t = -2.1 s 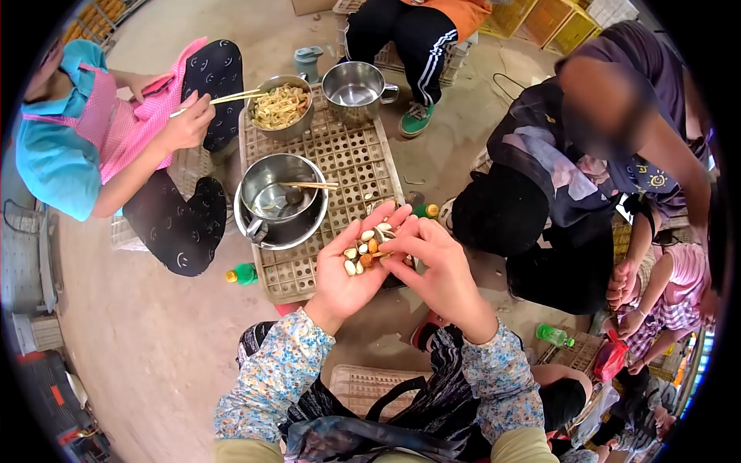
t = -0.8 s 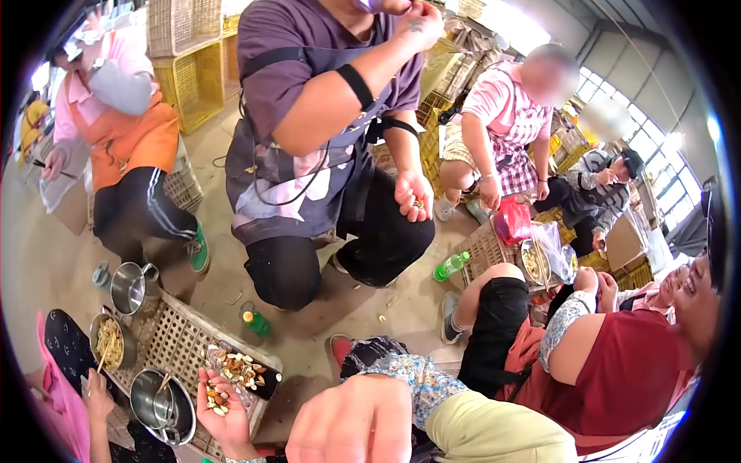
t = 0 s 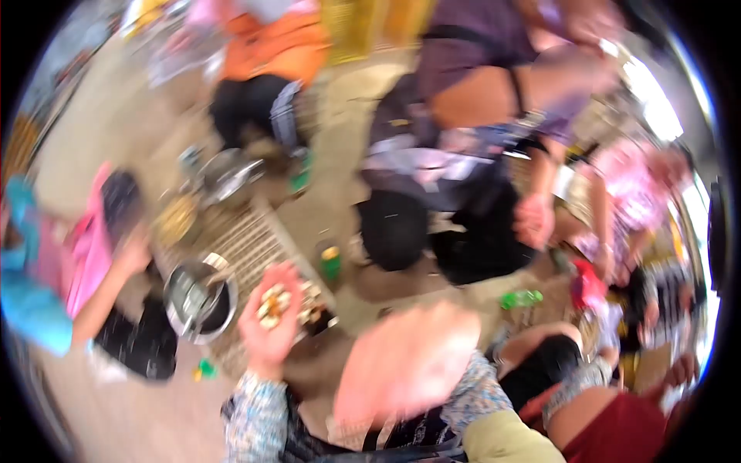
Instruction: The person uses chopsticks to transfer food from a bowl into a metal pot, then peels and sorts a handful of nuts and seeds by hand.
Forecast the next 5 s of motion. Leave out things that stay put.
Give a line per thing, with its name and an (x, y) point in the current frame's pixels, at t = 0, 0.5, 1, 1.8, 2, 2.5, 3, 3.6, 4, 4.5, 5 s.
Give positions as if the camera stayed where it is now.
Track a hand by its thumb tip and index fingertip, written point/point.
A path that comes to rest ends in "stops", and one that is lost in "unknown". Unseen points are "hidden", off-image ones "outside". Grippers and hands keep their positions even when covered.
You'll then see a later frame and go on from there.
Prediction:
handful of mixed nuts and seeds: (273, 306) (258, 304) (259, 306) (245, 298) (252, 299) (263, 304) (277, 317) (280, 319) (280, 319) (271, 310) (260, 304)
brown almond: hidden hidden hidden (261, 296) (263, 292) (269, 282) (277, 285) (282, 289) (282, 290) (274, 283) (273, 285)
left hand: (263, 289)/(273, 269) (239, 285)/(261, 258) (240, 287)/(261, 260) (226, 282)/(240, 258) (236, 282)/(251, 259) (251, 286)/(259, 270) (271, 283)/(283, 288) (278, 290)/(291, 292) (277, 291)/(290, 292) (268, 285)/(281, 294) (271, 285)/(283, 294)
right hand: (394, 385)/(389, 381) (283, 295)/(276, 284) (275, 307)/(268, 293) (273, 288)/(266, 274) (269, 292)/(265, 280) (266, 283)/(264, 275) (280, 287)/(271, 276) (286, 291)/(280, 283) (287, 292)/(283, 283) (284, 285)/(281, 277) (282, 290)/(277, 280)

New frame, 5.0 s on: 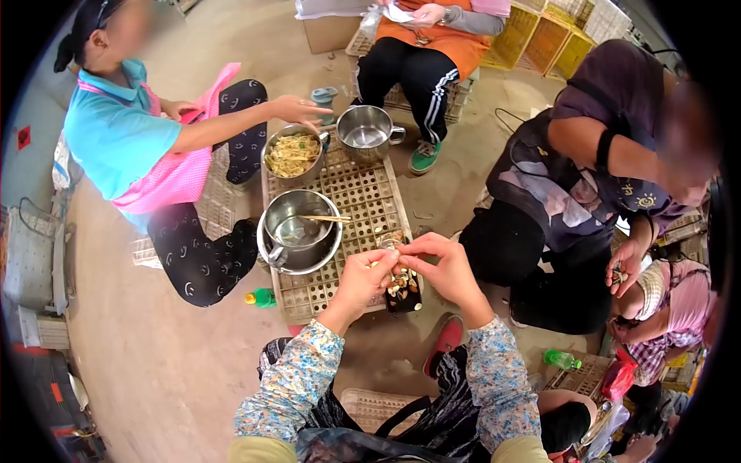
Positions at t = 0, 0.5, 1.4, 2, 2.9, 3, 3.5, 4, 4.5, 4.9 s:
orange-brown nut: hidden hidden hidden hidden (385, 269) (390, 268) (395, 265) (393, 248) (398, 247) (400, 259)
left hand: (396, 252)/(401, 265) (394, 256)/(401, 262) (395, 256)/(396, 259) (393, 254)/(395, 258) (372, 242)/(393, 237) (372, 241)/(397, 235) (370, 237)/(406, 231) (373, 244)/(391, 237) (394, 251)/(397, 244) (393, 262)/(399, 257)
right hand: (406, 261)/(404, 249) (401, 257)/(399, 254) (399, 261)/(398, 252) (399, 259)/(400, 251) (476, 439)/(466, 433) (469, 453)/(460, 448) (413, 272)/(410, 257) (400, 258)/(396, 244) (403, 257)/(403, 240) (403, 267)/(403, 254)

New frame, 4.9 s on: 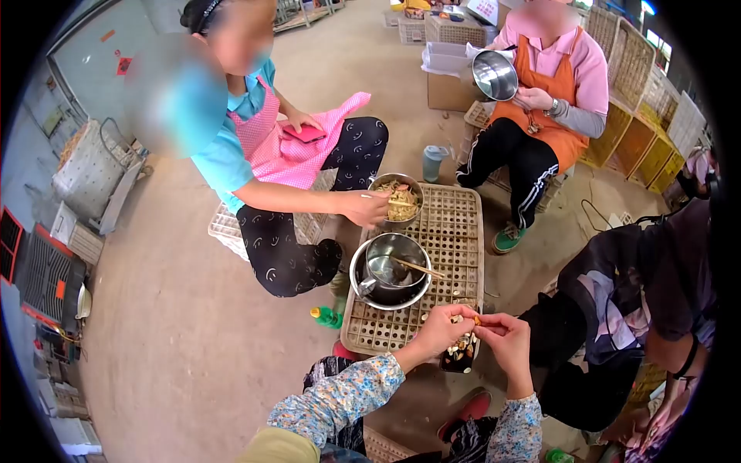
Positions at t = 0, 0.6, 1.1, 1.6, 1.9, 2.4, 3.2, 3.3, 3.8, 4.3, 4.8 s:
orange-brown nut: (477, 321) (472, 321) (479, 318) (475, 319) (477, 319) (478, 314) (477, 315) (479, 314) (516, 442) hidden hidden
left hand: (471, 322)/(475, 319) (471, 319)/(473, 319) (477, 316)/(477, 316) (475, 313)/(474, 318) (472, 311)/(472, 319) (473, 313)/(474, 315) (475, 316)/(476, 316) (471, 316)/(471, 316) (464, 313)/(474, 315) (465, 301)/(490, 301) (461, 297)/(489, 299)
right hand: (479, 328)/(481, 317) (480, 322)/(476, 317) (486, 320)/(482, 314) (478, 325)/(478, 315) (483, 324)/(481, 313) (485, 320)/(482, 310) (482, 320)/(483, 316) (484, 318)/(485, 315) (524, 434)/(525, 421) (532, 379)/(531, 370) (484, 327)/(487, 316)

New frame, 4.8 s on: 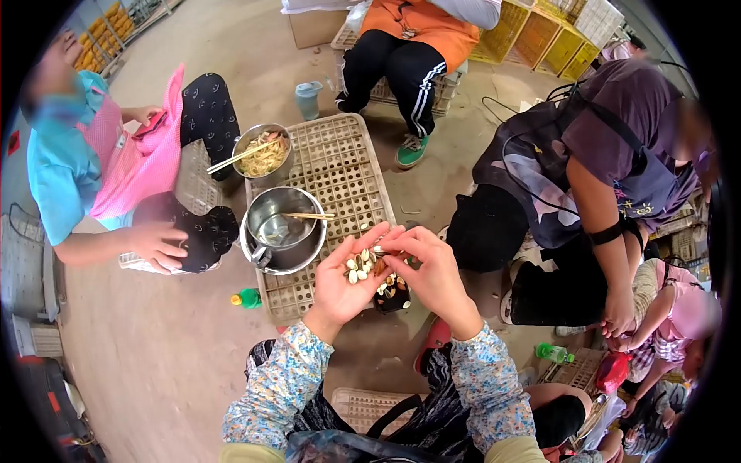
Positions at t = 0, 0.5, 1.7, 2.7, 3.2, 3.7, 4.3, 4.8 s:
left hand: (350, 234)/(387, 224) (350, 235)/(384, 225) (370, 247)/(381, 243) (377, 253)/(388, 253) (374, 255)/(386, 254) (371, 247)/(377, 253) (368, 248)/(372, 255) unknown
right hand: (392, 260)/(390, 246) (390, 252)/(392, 240) (389, 253)/(387, 233) (387, 260)/(383, 247) (387, 261)/(383, 247) (386, 251)/(388, 242) (379, 258)/(374, 240) (378, 261)/(370, 246)

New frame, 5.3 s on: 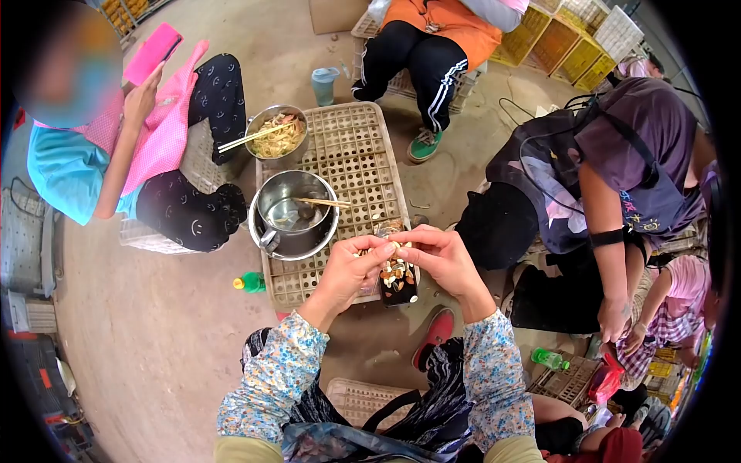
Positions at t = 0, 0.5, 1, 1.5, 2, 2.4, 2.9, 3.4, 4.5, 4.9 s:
handful of mixed nuts and seeds: (361, 253) (365, 253) (366, 255) (364, 254) (365, 257) (367, 259) (369, 261) (376, 255) (377, 271) (366, 247)
left hand: (390, 246)/(393, 250) (394, 246)/(397, 248) (395, 247)/(398, 249) (394, 248)/(397, 250) (388, 241)/(394, 245) (380, 236)/(386, 238) (375, 233)/(391, 238) (369, 226)/(403, 220) (384, 237)/(400, 238) (391, 237)/(395, 232)
right hand: (400, 251)/(393, 236) (403, 253)/(399, 239) (402, 255)/(399, 240) (402, 256)/(397, 242) (402, 250)/(395, 236) (398, 255)/(400, 243) (404, 249)/(405, 239) (467, 453)/(452, 458) (413, 231)/(408, 223) (405, 243)/(404, 227)

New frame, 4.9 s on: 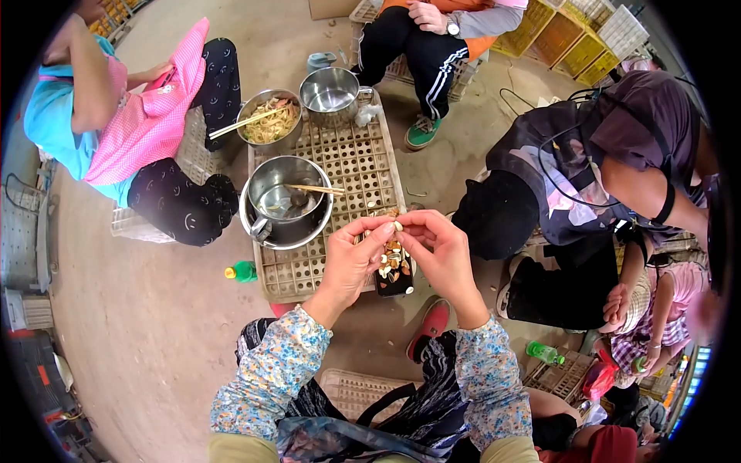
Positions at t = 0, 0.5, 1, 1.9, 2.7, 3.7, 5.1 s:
handful of mixed nuts and seeds: (361, 237) (364, 237) (361, 236) (363, 239) (371, 247) (363, 267) (380, 264)
left hand: (387, 227)/(392, 222) (391, 229)/(394, 227) (389, 229)/(392, 227) (390, 228)/(394, 228) (365, 217)/(395, 213) (347, 204)/(419, 214) (388, 228)/(394, 228)
right hand: (402, 234)/(402, 217) (403, 241)/(400, 223) (402, 238)/(398, 222) (401, 238)/(398, 224) outside (377, 268)/(370, 250) (407, 248)/(405, 238)

